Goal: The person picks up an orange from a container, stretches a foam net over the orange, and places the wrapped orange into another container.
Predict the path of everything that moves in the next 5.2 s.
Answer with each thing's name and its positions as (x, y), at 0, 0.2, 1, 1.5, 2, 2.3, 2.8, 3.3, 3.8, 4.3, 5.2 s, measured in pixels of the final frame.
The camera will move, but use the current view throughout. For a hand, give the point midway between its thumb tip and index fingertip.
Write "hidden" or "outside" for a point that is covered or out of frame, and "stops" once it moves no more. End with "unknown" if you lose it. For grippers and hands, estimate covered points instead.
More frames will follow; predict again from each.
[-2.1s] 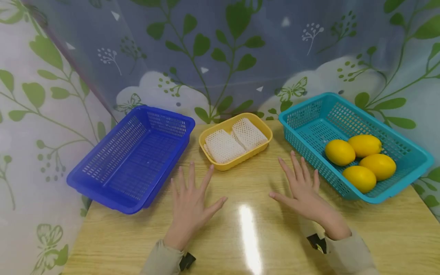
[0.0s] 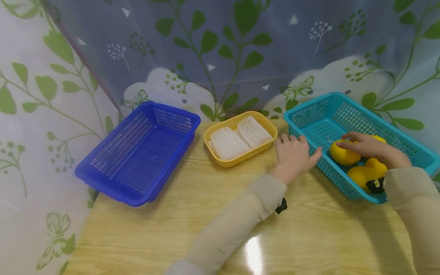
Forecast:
yellow lemon-shaped citrus fruit: (344, 153) (344, 153) (341, 153) (343, 154) (347, 146) (349, 138) (331, 134) (291, 150) (261, 168) (253, 179) (250, 189)
left hand: (305, 146) (310, 147) (313, 150) (314, 148) (315, 139) (310, 149) (293, 165) (263, 184) (251, 189) stops
right hand: (334, 140) (330, 143) (323, 149) (325, 149) (331, 144) (332, 137) (315, 132) (277, 150) (251, 167) (247, 175) (247, 184)

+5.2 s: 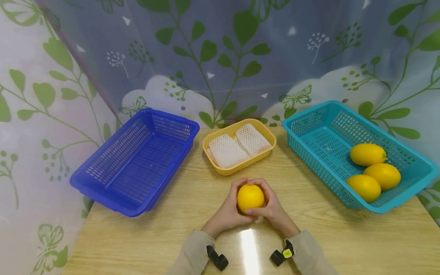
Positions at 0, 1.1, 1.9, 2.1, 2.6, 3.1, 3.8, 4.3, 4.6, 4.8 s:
right hand: (246, 193) (250, 185) (252, 188) (253, 187) (254, 184) (256, 156) (250, 135) (255, 137) (257, 134) (256, 131)

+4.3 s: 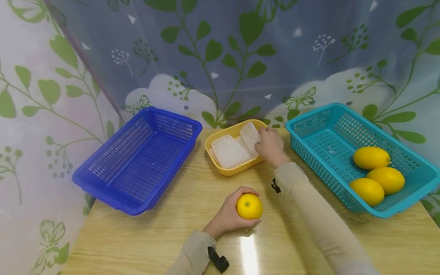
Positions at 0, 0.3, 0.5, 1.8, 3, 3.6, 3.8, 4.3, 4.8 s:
white foam net sleeve: (252, 138) (252, 136) (252, 133) (246, 155) (253, 202) (242, 213) (244, 207) (249, 205) (247, 202)
left hand: (256, 203) (255, 201) (255, 200) (232, 172) (234, 181) (236, 182) (238, 188) (237, 194) (229, 185)
right hand: (257, 138) (259, 135) (259, 132) (259, 165) (253, 187) (248, 190) (252, 186) (253, 181) (252, 181)

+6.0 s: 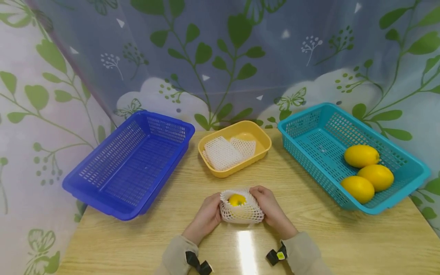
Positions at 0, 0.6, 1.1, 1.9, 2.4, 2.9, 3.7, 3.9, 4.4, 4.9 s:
yellow lemon-shaped citrus fruit: (239, 205) (239, 206) (240, 204) (231, 200) (227, 197) (227, 197) (229, 199) (229, 199) (230, 199) (231, 195)
white foam net sleeve: (241, 209) (241, 209) (243, 208) (234, 204) (231, 202) (229, 199) (232, 201) (232, 202) (231, 202) (233, 198)
left hand: (228, 191) (225, 194) (229, 187) (236, 197) (232, 193) (228, 191) (231, 192) (230, 192) (227, 187) (231, 191)
right hand: (248, 188) (250, 187) (249, 187) (243, 188) (241, 189) (249, 191) (240, 190) (239, 190) (239, 193) (242, 188)

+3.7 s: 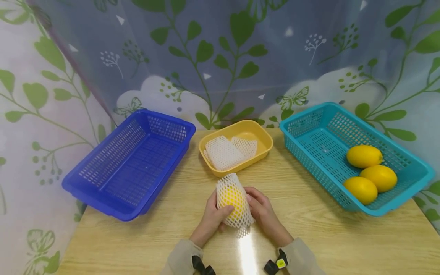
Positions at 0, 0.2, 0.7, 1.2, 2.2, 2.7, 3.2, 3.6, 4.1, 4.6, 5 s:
yellow lemon-shaped citrus fruit: (232, 202) (231, 202) (231, 202) (233, 197) (236, 191) (222, 188) (189, 172) (147, 146) (131, 138) (138, 146) (144, 147)
white foam net sleeve: (233, 201) (233, 202) (232, 202) (235, 198) (236, 192) (223, 191) (190, 176) (149, 149) (133, 141) (139, 150) (145, 151)
left hand: (232, 192) (231, 192) (228, 187) (232, 191) (227, 184) (224, 179) (193, 165) (156, 142) (141, 137) (145, 146) (150, 147)
right hand: (241, 190) (241, 191) (240, 193) (243, 188) (246, 186) (240, 180) (223, 151) (198, 141) (184, 147) (183, 153) (183, 153)

